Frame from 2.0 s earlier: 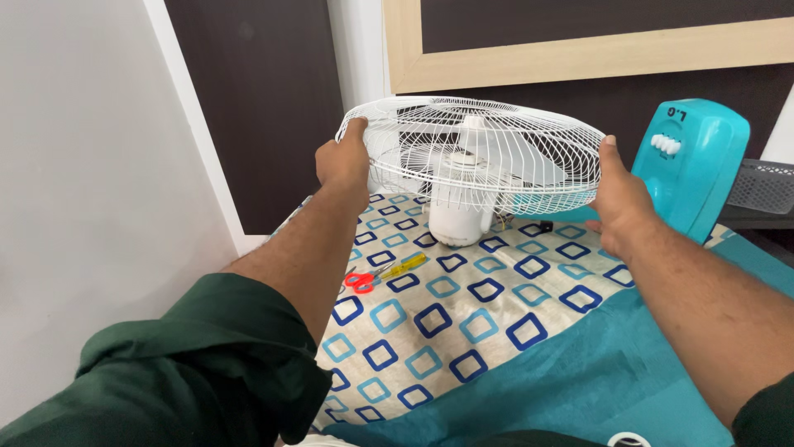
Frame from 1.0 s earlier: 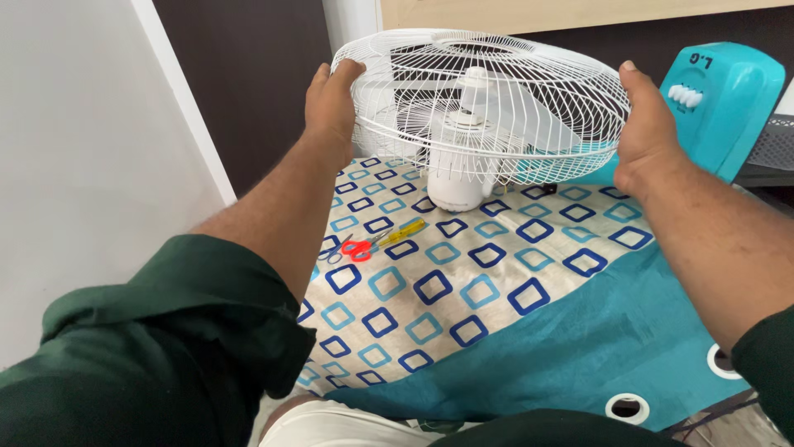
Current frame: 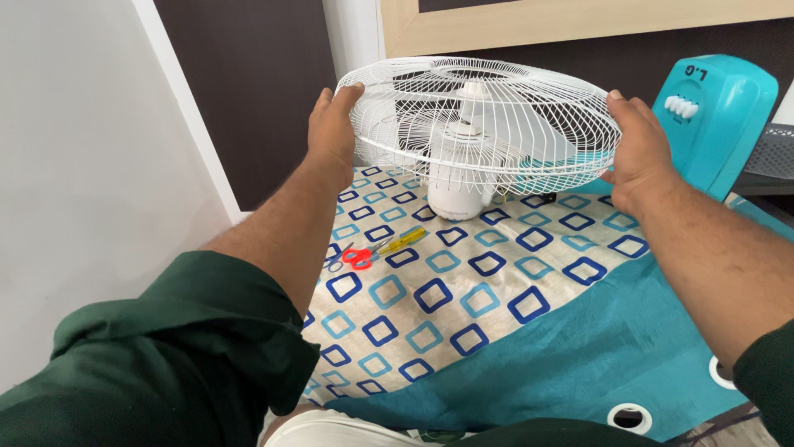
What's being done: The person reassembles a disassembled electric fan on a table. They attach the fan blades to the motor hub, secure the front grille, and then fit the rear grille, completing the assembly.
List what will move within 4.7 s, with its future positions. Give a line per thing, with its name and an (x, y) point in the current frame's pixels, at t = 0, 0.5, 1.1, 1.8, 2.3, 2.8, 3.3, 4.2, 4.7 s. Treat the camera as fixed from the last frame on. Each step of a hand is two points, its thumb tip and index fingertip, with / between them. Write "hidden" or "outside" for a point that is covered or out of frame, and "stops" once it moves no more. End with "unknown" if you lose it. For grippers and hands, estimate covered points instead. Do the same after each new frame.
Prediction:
white wire front fan grille: (479, 112) (480, 114) (477, 113) (476, 108) (476, 113) (477, 115) (466, 121) stops
yellow-handled screwdriver: (399, 243) (399, 243) (399, 243) (399, 243) (399, 243) (399, 243) (399, 243) (520, 259) (647, 246)
left hand: (358, 89)/(329, 93) (355, 91)/(327, 95) (357, 96)/(328, 96) (353, 89)/(323, 89) (347, 93)/(319, 96) (342, 98)/(317, 102) (312, 160)/(305, 161) (493, 255)/(494, 256) (464, 281)/(459, 267)
right hand: (616, 98)/(605, 105) (617, 98)/(604, 105) (622, 99)/(604, 111) (622, 85)/(596, 99) (624, 89)/(598, 103) (629, 96)/(598, 109) (606, 203)/(602, 198) (523, 272)/(522, 243) (651, 266)/(656, 240)

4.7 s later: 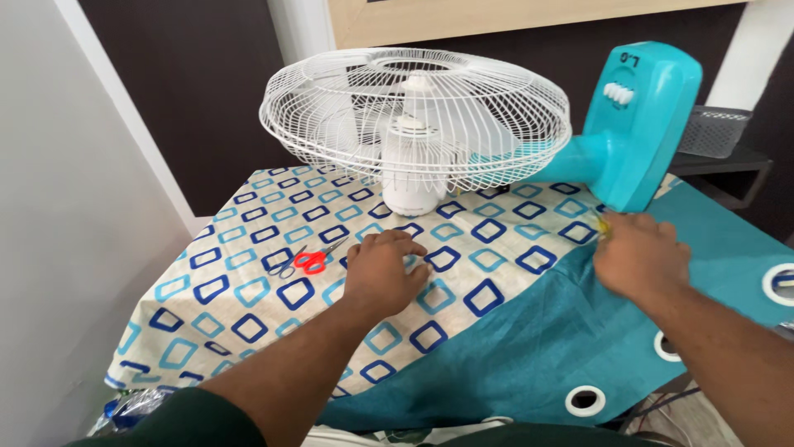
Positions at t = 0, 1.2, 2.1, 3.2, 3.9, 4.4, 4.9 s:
yellow-handled screwdriver: (599, 225) (560, 222) (560, 222) (560, 222) (602, 238) (554, 216) (357, 232)
red-handled scissors: (315, 258) (314, 247) (224, 247) (213, 254) stops
left hand: (427, 270)/(422, 256) (336, 261)/(325, 242) (255, 251)/(242, 237) (371, 262)/(372, 255) (547, 282)/(530, 240) (527, 250)/(523, 244) (364, 216)/(374, 225)
right hand: (604, 243)/(608, 219) (336, 290)/(337, 258) (317, 299)/(318, 264) (392, 230)/(405, 221) (599, 259)/(629, 248) (561, 232)/(571, 230) (372, 254)/(378, 239)

